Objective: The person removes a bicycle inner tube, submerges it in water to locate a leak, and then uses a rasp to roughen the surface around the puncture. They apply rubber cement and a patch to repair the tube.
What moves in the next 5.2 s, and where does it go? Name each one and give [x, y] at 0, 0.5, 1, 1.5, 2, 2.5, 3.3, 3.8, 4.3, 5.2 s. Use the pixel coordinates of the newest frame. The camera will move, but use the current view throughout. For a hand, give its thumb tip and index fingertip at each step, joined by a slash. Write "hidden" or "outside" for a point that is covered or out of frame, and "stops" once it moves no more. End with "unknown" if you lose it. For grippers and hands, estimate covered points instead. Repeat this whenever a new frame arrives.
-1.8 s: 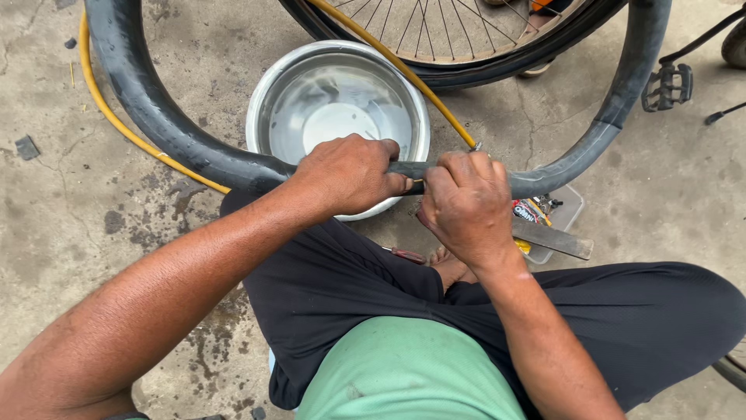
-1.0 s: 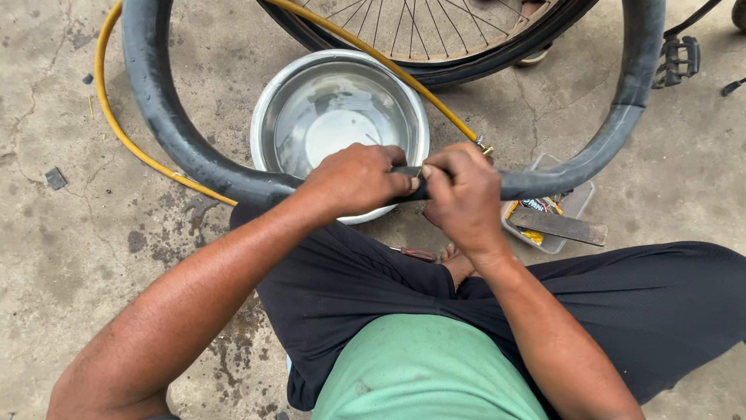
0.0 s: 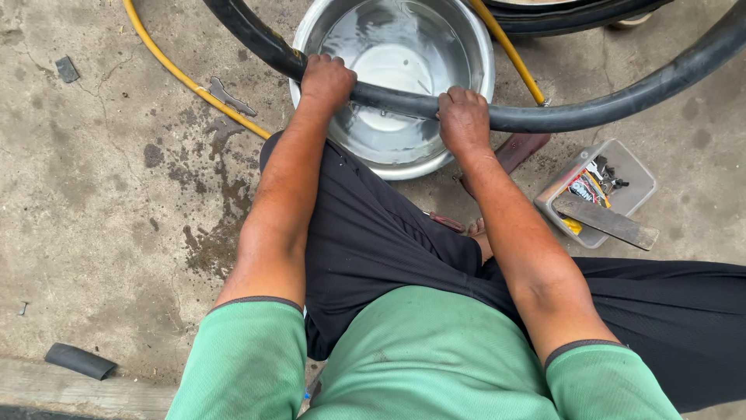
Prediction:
black bicycle inner tube: [396, 102] [401, 103] [411, 105] [469, 106] [546, 139] [524, 141] [494, 138] [444, 151] [445, 152] [429, 118]
thin wooden stick: hidden hidden hidden hidden [423, 172] [409, 179] [398, 185] [374, 199] [376, 203] hidden
thin wooden stick: hidden hidden hidden [505, 120] [565, 169] [512, 176] [527, 139] [472, 162] [462, 166] [449, 144]
left hand: [341, 92]/[343, 82] [357, 107]/[359, 82] [365, 124]/[370, 83] [434, 138]/[422, 106] [510, 148]/[422, 162] [492, 108]/[441, 159] [478, 170]/[410, 184] [425, 199]/[393, 188] [425, 201]/[395, 187] [407, 150]/[389, 138]
right hand: [439, 114]/[444, 105] [445, 109]/[444, 102] [445, 118]/[445, 91] [530, 118]/[522, 104] [576, 191]/[587, 174] [507, 193]/[530, 183] [542, 147]/[541, 137] [472, 168]/[483, 160] [460, 175]/[474, 164] [453, 155]/[458, 152]

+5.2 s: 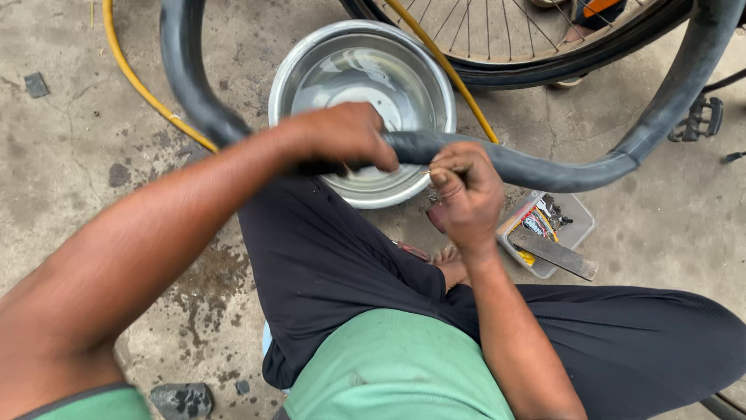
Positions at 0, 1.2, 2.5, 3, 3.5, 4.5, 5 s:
black bicycle inner tube: [414, 147] [397, 89] [409, 101] [402, 101] [302, 97] [338, 91] [448, 126]
thin wooden stick: hidden [355, 101] [352, 140] hidden hidden hidden hidden
thin wooden stick: [431, 170] [397, 97] [425, 114] hidden hidden hidden hidden
left hand: [393, 173]/[375, 162] [386, 109]/[383, 106] [393, 139]/[388, 129] [378, 124]/[369, 110] [172, 82]/[172, 75] [145, 8]/outside [298, 114]/[303, 101]
right hand: [434, 180]/[438, 179] [424, 90]/[419, 87] [416, 114]/[430, 117] [403, 135]/[432, 106] [616, 7]/outside [455, 128]/[471, 93] [629, 153]/[666, 142]

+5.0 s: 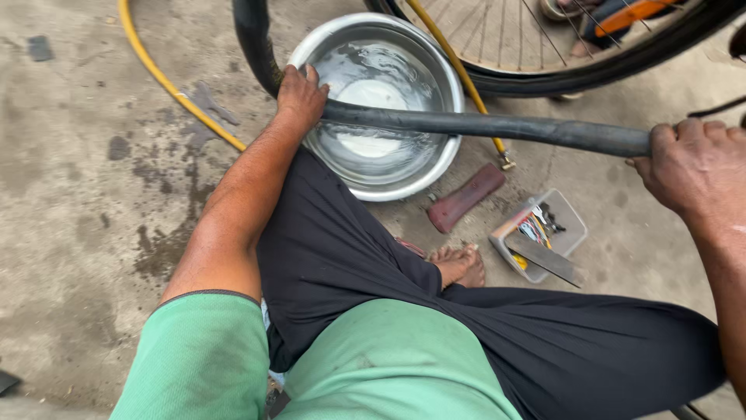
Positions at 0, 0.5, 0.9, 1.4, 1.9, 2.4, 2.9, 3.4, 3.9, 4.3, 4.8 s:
black bicycle inner tube: [466, 124] [468, 121] [470, 119] [413, 109] [376, 90] [371, 90] [424, 134] [436, 98] [390, 119] [414, 121] [421, 133]
left hand: [319, 97]/[324, 85] [330, 101]/[326, 84] [328, 98]/[324, 82] [277, 60]/[272, 43] [228, 20]/[223, 11] [215, 15]/outside [366, 111]/[363, 105] [322, 60]/[313, 59] [272, 37]/[267, 26] [286, 60]/[279, 52] [305, 85]/[298, 72]
right hand: [637, 168]/[675, 160] [622, 172]/[650, 146] [614, 165]/[642, 140] [513, 157]/[523, 141] [465, 136]/[469, 132] [461, 131]/[463, 125] [504, 107]/[511, 87] [636, 38]/[661, 40] [486, 157]/[504, 127] [550, 167]/[568, 146] [533, 168]/[554, 147]

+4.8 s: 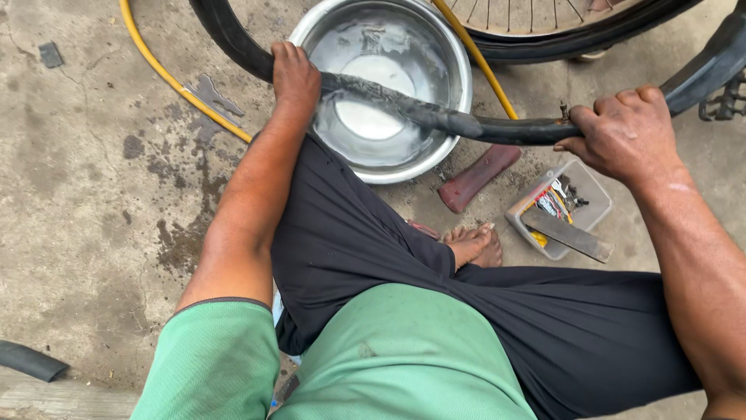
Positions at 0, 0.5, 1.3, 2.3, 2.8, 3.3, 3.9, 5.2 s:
black bicycle inner tube: [431, 117] [418, 97] [391, 63] [438, 100] [439, 127] [419, 126] [393, 116] [446, 133]
round steel basin: [378, 89] [378, 89] [378, 89] [378, 89] [378, 89] [378, 89] [357, 78] [270, 34]
dark red sandpaper strip: [479, 177] [479, 177] [479, 177] [479, 177] [479, 177] [479, 177] [479, 177] [505, 155]
left hand: [304, 75]/[296, 61] [284, 56]/[275, 48] [217, 16]/[221, 19] [302, 65]/[294, 53] [288, 59]/[283, 43] [268, 9]/[237, 6] outside [337, 142]/[236, 140]
right hand: [560, 146]/[584, 121] [519, 151]/[545, 131] [478, 125]/[486, 113] [554, 148]/[576, 128] [580, 128]/[595, 119] [470, 140]/[474, 136] [413, 132]/[427, 114] [459, 166]/[469, 164]

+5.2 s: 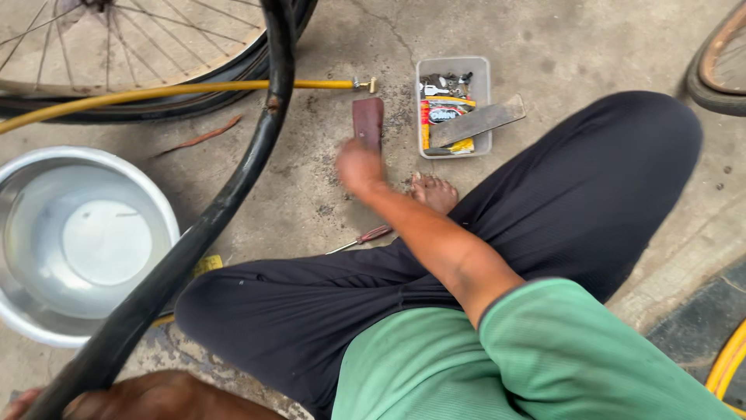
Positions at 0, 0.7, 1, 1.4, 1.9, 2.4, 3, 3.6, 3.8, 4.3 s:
black bicycle inner tube: [198, 239] [315, 186] [354, 122] [337, 130] [186, 308] [186, 308] [138, 316] [69, 337] [56, 279] [141, 279]
dark red sandpaper strip: [368, 128] [421, 102] [465, 120] [474, 133] [459, 68] [472, 235] [347, 210] [194, 183] [113, 177] [438, 78]
flat metal rasp: [476, 123] [476, 123] [485, 141] [465, 130] [417, 105] [395, 152] [344, 258] [169, 259] [83, 245] [429, 171]
thin wooden stick: hidden hidden hidden [385, 180] [226, 381] [226, 381] [189, 395] hidden hidden hidden
thin wooden stick: hidden hidden [393, 56] [377, 101] [296, 193] [296, 193] [216, 133] [211, 129] [209, 127] hidden
left hand: [65, 372]/outside [346, 266]/[325, 240] [341, 243]/[331, 222] [330, 241]/[318, 223] [351, 404]/[356, 330] [330, 368]/[320, 316] [296, 294]/[216, 228] [273, 315]/[213, 241] [287, 302]/[233, 236] [281, 265]/[220, 218]
right hand: [345, 169]/[353, 159] [444, 123]/[454, 118] [505, 128]/[488, 100] [491, 159]/[500, 138] [474, 121]/[450, 85] [486, 271]/[440, 196] [344, 287]/[351, 170] [191, 236]/[140, 99] [160, 238]/[94, 118] outside

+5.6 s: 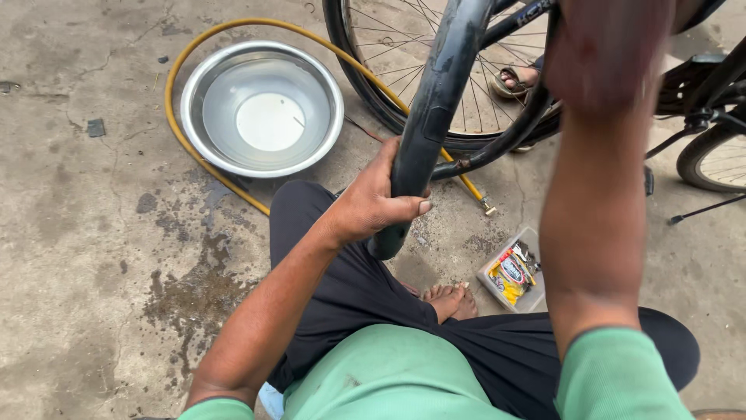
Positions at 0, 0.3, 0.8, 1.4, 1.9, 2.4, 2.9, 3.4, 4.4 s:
black bicycle inner tube: [431, 117] [446, 129] [499, 135] [484, 120] [485, 79] [471, 122] [483, 132] [500, 136] [516, 123]
dark red sandpaper strip: [600, 52] [554, 132] [508, 210] [513, 132] [463, 169] [513, 106] [572, 167] [542, 223] [539, 124]
flat metal rasp: hidden [569, 132] hidden hidden [460, 278] [506, 139] [531, 189] [553, 231] [515, 208]
left hand: [422, 212]/[418, 147] [419, 222]/[430, 144] [442, 221]/[461, 152] [433, 214]/[449, 131] [427, 230]/[441, 134] [425, 228]/[441, 145] [435, 229]/[442, 136] [446, 232]/[459, 136] [453, 249]/[476, 165]
right hand: outside [533, 142]/[579, 93] [504, 199]/[536, 152] [564, 34]/[586, 28] [469, 169]/[504, 125] [541, 95]/[567, 60] [583, 158]/[578, 126] [520, 237]/[559, 195] [550, 103]/[592, 57]

